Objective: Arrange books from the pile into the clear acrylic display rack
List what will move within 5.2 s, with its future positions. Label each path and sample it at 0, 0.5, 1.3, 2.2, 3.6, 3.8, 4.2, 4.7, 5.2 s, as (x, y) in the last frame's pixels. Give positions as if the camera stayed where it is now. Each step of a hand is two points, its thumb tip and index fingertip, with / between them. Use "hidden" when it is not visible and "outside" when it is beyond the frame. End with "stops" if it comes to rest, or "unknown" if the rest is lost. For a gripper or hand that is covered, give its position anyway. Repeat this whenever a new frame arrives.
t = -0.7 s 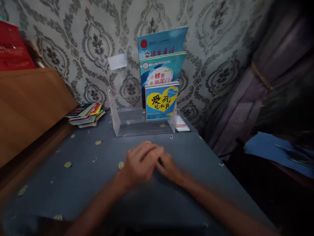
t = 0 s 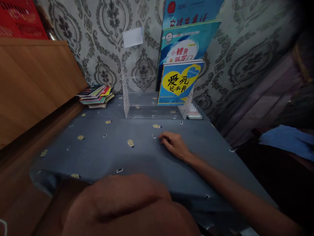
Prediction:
Earth cover book with black back: hidden (90, 82) (94, 87) (93, 87) (109, 124) (109, 124) (109, 124) (109, 124) (117, 138)
small indigo booklet: hidden (97, 92) (97, 92) (97, 92) (101, 101) (102, 102) (92, 93) stops

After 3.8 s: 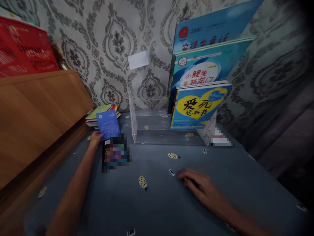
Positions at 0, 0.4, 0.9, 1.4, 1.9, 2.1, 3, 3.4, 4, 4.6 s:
Earth cover book with black back: (115, 153) (115, 153) (115, 153) (125, 175) (163, 209) (193, 210) (210, 203) (207, 200) (207, 200) (203, 196)
small indigo booklet: (108, 124) (97, 115) stops
left hand: (104, 132)/(101, 130) (90, 119)/(89, 117) (106, 135)/(105, 133) (117, 154)/(119, 147) (152, 170)/(158, 163) (175, 170)/(181, 163) (179, 170)/(185, 166) (178, 171)/(184, 165) (177, 171)/(186, 165) outside
right hand: (183, 177)/(179, 182) (183, 176)/(179, 181) (184, 178)/(178, 181) (185, 180)/(177, 182) (193, 177)/(184, 177) (194, 179)/(185, 179) (195, 172)/(187, 166) (205, 165)/(198, 164) (207, 163)/(199, 161) (206, 163)/(202, 163)

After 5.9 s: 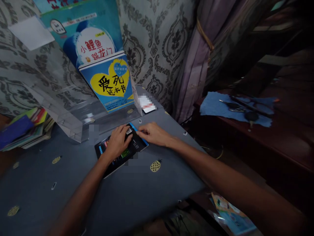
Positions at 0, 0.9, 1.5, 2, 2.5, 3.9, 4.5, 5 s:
Earth cover book with black back: (121, 149) (125, 146) (125, 145) (127, 146) (128, 146) (129, 148) (125, 150) (114, 148)
left hand: (131, 134)/(131, 128) (137, 138)/(141, 133) (142, 156)/(149, 149) (104, 146)/(107, 140) (99, 145)/(108, 141) (100, 147)/(104, 142) (102, 150)/(101, 141) (77, 132)/(82, 135)
right hand: (138, 131)/(142, 138) (140, 126)/(133, 124) (137, 134)/(133, 128) (138, 135)/(133, 131) (131, 142)/(127, 140) (121, 176)/(112, 163) (118, 181)/(107, 162) (126, 140)/(123, 136)

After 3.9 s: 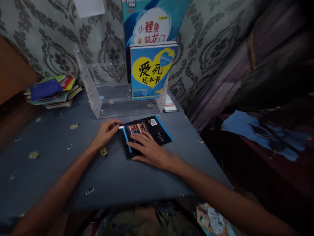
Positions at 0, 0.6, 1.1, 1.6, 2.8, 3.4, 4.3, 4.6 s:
Earth cover book with black back: (145, 136) (144, 136) (142, 129) (144, 142) (145, 144) (145, 142) (135, 135) (135, 135)
left hand: (120, 126)/(123, 124) (124, 129)/(122, 122) (122, 103)/(118, 108) (128, 121)/(124, 119) (146, 134)/(150, 128) (163, 161)/(166, 150) (147, 145)/(143, 139) (147, 143)/(144, 138)
right hand: (132, 158)/(126, 144) (131, 160)/(126, 141) (155, 126)/(149, 123) (155, 123)/(154, 115) (155, 121)/(147, 117) (155, 123)/(148, 117) (157, 119)/(155, 125) (159, 117)/(157, 123)

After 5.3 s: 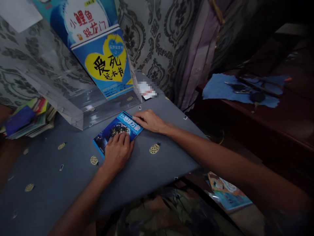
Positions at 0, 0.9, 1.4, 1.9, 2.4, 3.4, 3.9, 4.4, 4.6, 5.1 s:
Earth cover book with black back: (118, 134) (117, 137) (116, 137) (119, 137) (114, 141) (114, 127) (119, 132) (120, 140) (119, 139) (120, 134)
left hand: (132, 140)/(131, 135) (114, 164)/(110, 149) (112, 161)/(110, 155) (110, 129)/(109, 123) (107, 127)/(103, 133) (93, 122)/(103, 122) (102, 124)/(108, 122) (106, 126)/(112, 126) (106, 125)/(111, 124) (107, 125)/(112, 123)
right hand: (132, 117)/(137, 123) (119, 152)/(118, 152) (119, 157)/(118, 157) (119, 153)/(123, 154) (121, 145)/(122, 147) (126, 116)/(125, 121) (127, 122)/(125, 126) (130, 127)/(126, 129) (130, 125)/(127, 127) (130, 120)/(125, 125)

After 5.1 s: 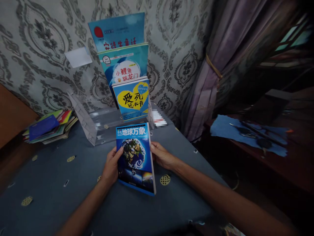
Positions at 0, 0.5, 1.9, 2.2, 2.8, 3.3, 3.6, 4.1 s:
Earth cover book with black back: (134, 157) (130, 152) (130, 151) (130, 151) (130, 151) (130, 140) (133, 140) (138, 135)
left hand: (125, 146)/(127, 144) (114, 143)/(117, 142) (113, 141)/(118, 142) (113, 141)/(118, 142) (113, 141)/(117, 142) (113, 133)/(116, 134) (126, 145)/(124, 142) (126, 140)/(125, 137)
right hand: (148, 147)/(140, 149) (142, 147)/(140, 151) (141, 147)/(140, 150) (141, 147)/(140, 150) (141, 147)/(140, 150) (145, 137)/(144, 138) (151, 142)/(149, 144) (151, 135)/(147, 136)

